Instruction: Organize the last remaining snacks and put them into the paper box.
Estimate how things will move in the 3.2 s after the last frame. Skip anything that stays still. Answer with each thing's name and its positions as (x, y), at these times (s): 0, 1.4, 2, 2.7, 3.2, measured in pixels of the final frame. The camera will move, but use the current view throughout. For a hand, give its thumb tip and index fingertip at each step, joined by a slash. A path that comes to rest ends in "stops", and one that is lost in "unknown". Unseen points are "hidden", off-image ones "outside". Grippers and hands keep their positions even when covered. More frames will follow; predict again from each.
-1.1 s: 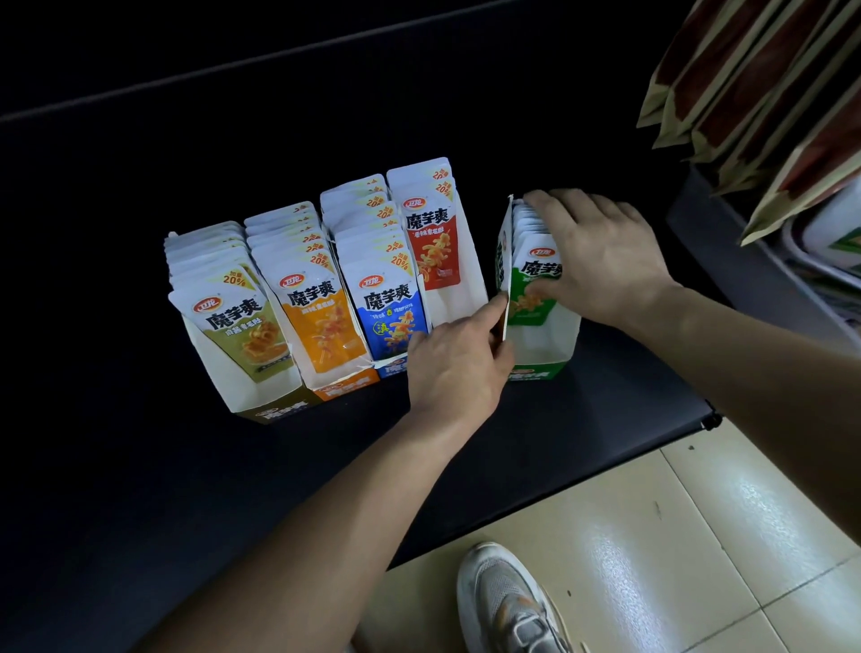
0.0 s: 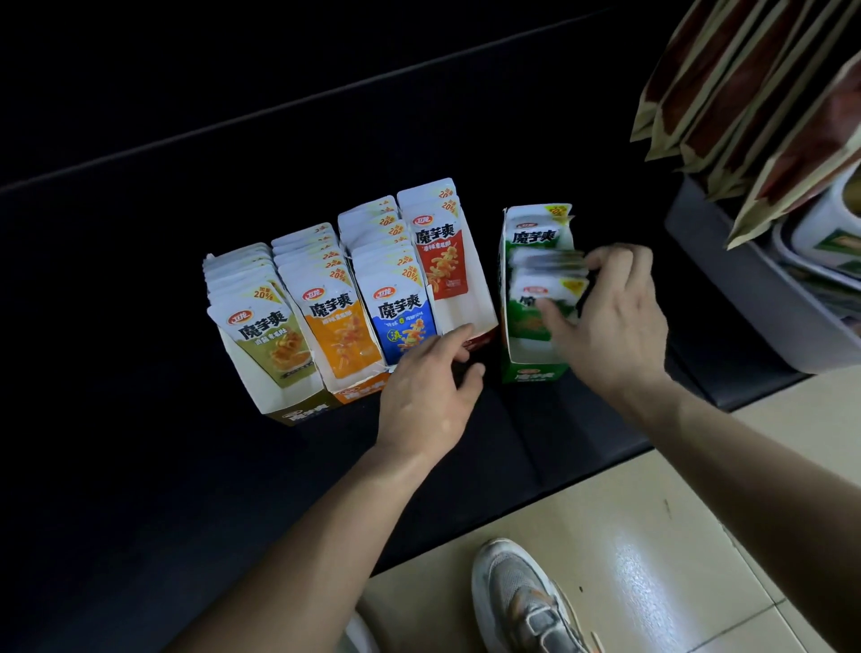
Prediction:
green paper snack box: (535, 323) (538, 324) (535, 302) (511, 276) (505, 268)
bunch of green snack packets: (545, 299) (538, 294) (534, 282) (506, 252) (502, 247)
left hand: (482, 362)/(471, 322) (506, 354)/(508, 311) (377, 380)/(343, 340) (318, 390)/(266, 350) (350, 381)/(306, 348)
right hand: (545, 300)/(593, 267) (546, 303)/(564, 280) (500, 354)/(543, 290) (474, 318)/(510, 247) (467, 328)/(500, 241)

